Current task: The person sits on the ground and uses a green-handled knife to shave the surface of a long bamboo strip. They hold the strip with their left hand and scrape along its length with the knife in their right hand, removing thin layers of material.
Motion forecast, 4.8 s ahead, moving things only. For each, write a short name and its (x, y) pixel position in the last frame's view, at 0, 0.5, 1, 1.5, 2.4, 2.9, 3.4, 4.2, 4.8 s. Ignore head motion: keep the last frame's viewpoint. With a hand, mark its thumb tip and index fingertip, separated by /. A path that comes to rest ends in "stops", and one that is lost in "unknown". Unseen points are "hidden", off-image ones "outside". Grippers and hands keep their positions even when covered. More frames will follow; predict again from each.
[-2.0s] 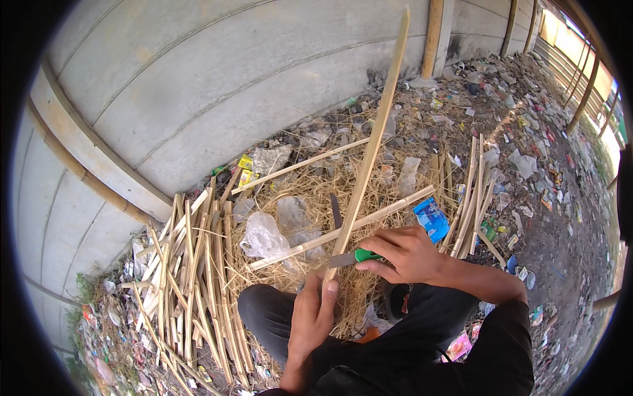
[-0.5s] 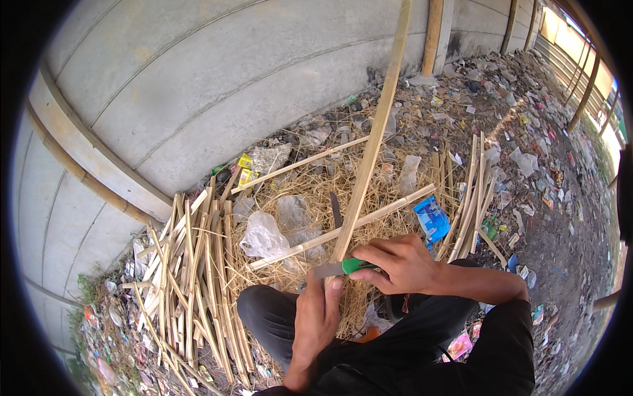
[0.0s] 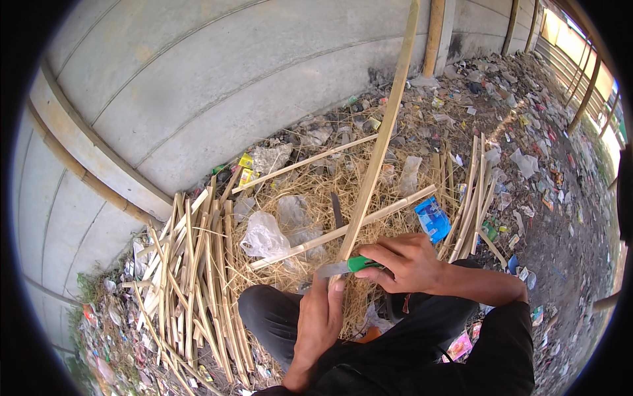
green-handled utility knife: (353, 264) (364, 244) (396, 208) (357, 264) (448, 149) (361, 253) (385, 211) (446, 116) (419, 155)
long bamboo strip with pointed tip: (380, 153) (380, 162) (381, 174) (384, 147) (408, 200) (383, 151) (383, 166) (392, 216) (345, 185)
left hand: (340, 280)/(336, 274) (334, 287)/(335, 288) (332, 301)/(334, 303) (337, 280)/(350, 288) (335, 314)/(340, 323) (339, 279)/(339, 277) (344, 290)/(338, 288) (329, 328)/(326, 326) (312, 302)/(314, 304)
right hand: (357, 277)/(363, 254) (367, 256)/(375, 232) (394, 219)/(398, 202) (360, 277)/(366, 256) (443, 157)/(447, 153) (364, 266)/(371, 248) (388, 219)/(395, 202) (443, 115)/(444, 118) (422, 161)/(424, 163)

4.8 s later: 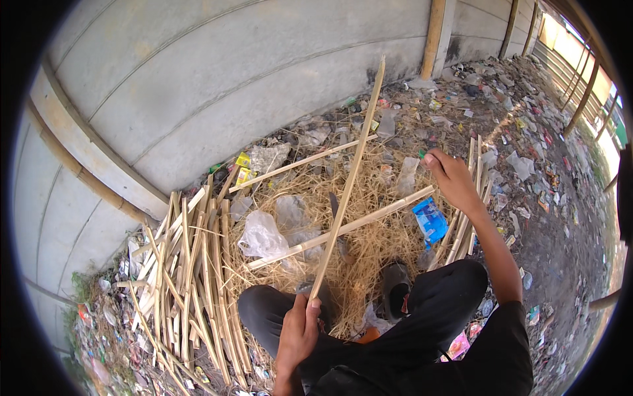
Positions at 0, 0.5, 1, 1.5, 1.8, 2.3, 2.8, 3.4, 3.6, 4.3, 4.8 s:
green-handled utility knife: (422, 154) (369, 261) (371, 266) (395, 230) (418, 187) (459, 111) (422, 210) (372, 257) (368, 265) (425, 191) (480, 116)
long bamboo strip with pointed tip: (350, 183) (393, 153) (400, 164) (398, 166) (395, 177) (402, 204) (384, 181) (395, 158) (400, 155) (416, 177) (411, 215)
left hand: (316, 300)/(317, 303) (351, 284)/(337, 276) (363, 284)/(339, 275) (354, 292)/(336, 285) (347, 296)/(333, 291) (340, 321)/(329, 317) (329, 305)/(334, 311) (341, 289)/(351, 298) (349, 287)/(354, 290) (356, 304)/(354, 306) (337, 326)/(337, 332)
right hand: (426, 161)/(427, 163) (370, 275)/(377, 253) (373, 276)/(380, 254) (391, 242)/(402, 221) (411, 205)/(419, 191) (459, 116)/(459, 116) (422, 206)/(422, 208) (374, 270)/(381, 247) (370, 278)/(378, 255) (418, 204)/(427, 188) (479, 118)/(476, 119)

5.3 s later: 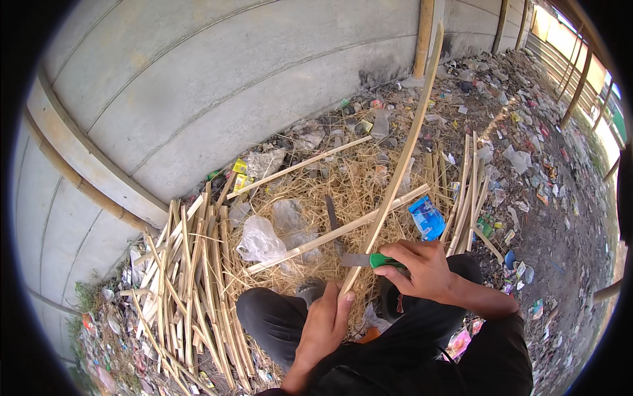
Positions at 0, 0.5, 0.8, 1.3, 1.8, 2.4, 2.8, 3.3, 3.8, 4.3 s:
green-handled utility knife: (375, 260) (387, 248) (424, 191) (476, 118) (378, 268) (419, 215) (421, 215) (370, 279) (414, 227) (462, 128)
long bamboo strip with pointed tip: (402, 168) (404, 176) (405, 193) (398, 217) (410, 178) (408, 196) (401, 198) (408, 181) (410, 200) (405, 232)
left hand: (351, 293)/(347, 292) (353, 300)/(343, 293) (346, 310)/(340, 304) (335, 325)/(328, 322) (361, 300)/(342, 288) (358, 308)/(339, 300) (347, 312)/(344, 313) (357, 299)/(351, 293) (349, 315)/(347, 314) (337, 338)/(332, 335)
right hand: (374, 272)/(380, 253) (383, 259)/(392, 240) (419, 201)/(425, 189) (477, 122)/(474, 127) (376, 278)/(384, 262) (416, 222)/(423, 210) (418, 224)/(423, 212) (369, 288)/(375, 271) (414, 231)/(420, 217) (464, 131)/(464, 131)

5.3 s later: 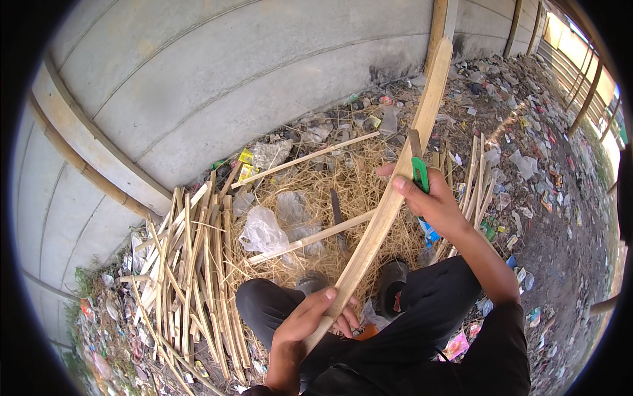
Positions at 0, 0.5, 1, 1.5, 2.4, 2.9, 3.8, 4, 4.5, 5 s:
green-handled utility knife: (418, 166) (405, 125) (341, 251) (342, 252) (414, 146) (338, 258) (342, 238) (343, 242) (423, 123) (334, 262)
long bamboo strip with pointed tip: (392, 203) (377, 169) (350, 140) (341, 139) (361, 155) (345, 140) (341, 148) (341, 149) (380, 191) (346, 143)
left hand: (330, 289)/(354, 303) (335, 299)/(332, 294) (330, 282)/(321, 273) (327, 281)/(317, 271) (331, 301)/(323, 294) (329, 283)/(321, 273) (328, 293)/(320, 288) (325, 297)/(317, 290) (326, 330)/(320, 315) (326, 298)/(312, 281)
right hand: (396, 181)/(383, 173) (397, 133)/(385, 135) (343, 263)/(347, 240) (346, 266)/(348, 244) (410, 155)/(413, 155) (342, 271)/(346, 250) (345, 250)/(352, 230) (344, 253)/(351, 233) (422, 130)/(423, 131) (338, 275)/(340, 254)

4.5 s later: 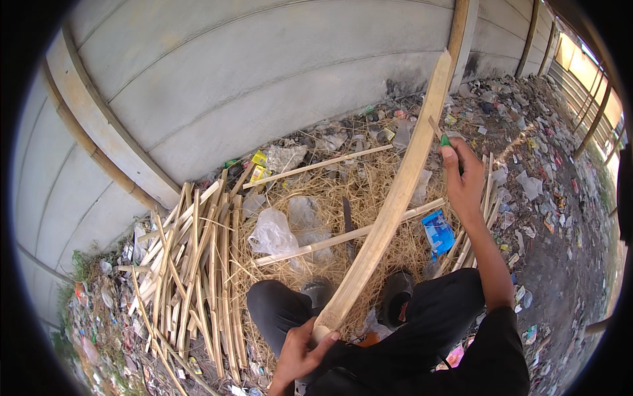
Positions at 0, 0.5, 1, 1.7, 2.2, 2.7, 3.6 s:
green-handled utility knife: (444, 140) (354, 266) (369, 242) (437, 150) (358, 258) (399, 192) (425, 195)
long bamboo strip with pointed tip: (398, 201) (371, 153) (367, 156) (364, 191) (372, 159) (374, 174) (238, 203)
left hand: (337, 333)/(331, 319) (342, 301)/(328, 285) (346, 303)/(331, 288) (327, 328)/(313, 312) (345, 295)/(329, 284) (348, 308)/(336, 295) (238, 298)/(228, 307)
right hand: (443, 146)/(442, 147) (357, 278)/(360, 258) (368, 253)/(376, 233) (437, 156)/(433, 157) (361, 269)/(364, 250) (397, 201)/(402, 187) (420, 203)/(421, 197)

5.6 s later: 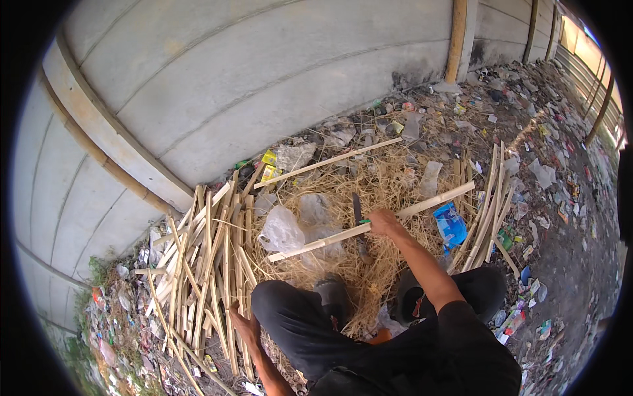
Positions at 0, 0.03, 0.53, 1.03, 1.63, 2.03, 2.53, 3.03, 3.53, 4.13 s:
green-handled utility knife: (365, 221) (365, 215) (401, 147) (451, 133) (467, 141) (456, 145) (456, 153) (452, 154) (440, 200) (393, 252)
pale bamboo strip with square ends: (374, 225) (374, 219) (402, 166) (379, 155) (359, 184) (377, 215) (375, 219) (381, 226) (402, 228) (383, 234)
left hand: (255, 304)/(238, 300) (251, 300)/(234, 295) (308, 241)/(290, 217) (291, 215)/(284, 225) (256, 307)/(257, 319) (265, 336)/(265, 332) (268, 334)/(260, 331) (320, 300)/(301, 274) (370, 262)/(378, 264) (354, 274)/(369, 293)
right hand: (375, 225)/(372, 221) (375, 219)/(373, 215) (407, 155)/(397, 151) (439, 118)/(433, 103) (452, 125)/(441, 114) (432, 138)/(424, 139) (426, 152)/(415, 148) (425, 151)/(411, 148) (404, 219)/(390, 203) (391, 264)/(401, 237)

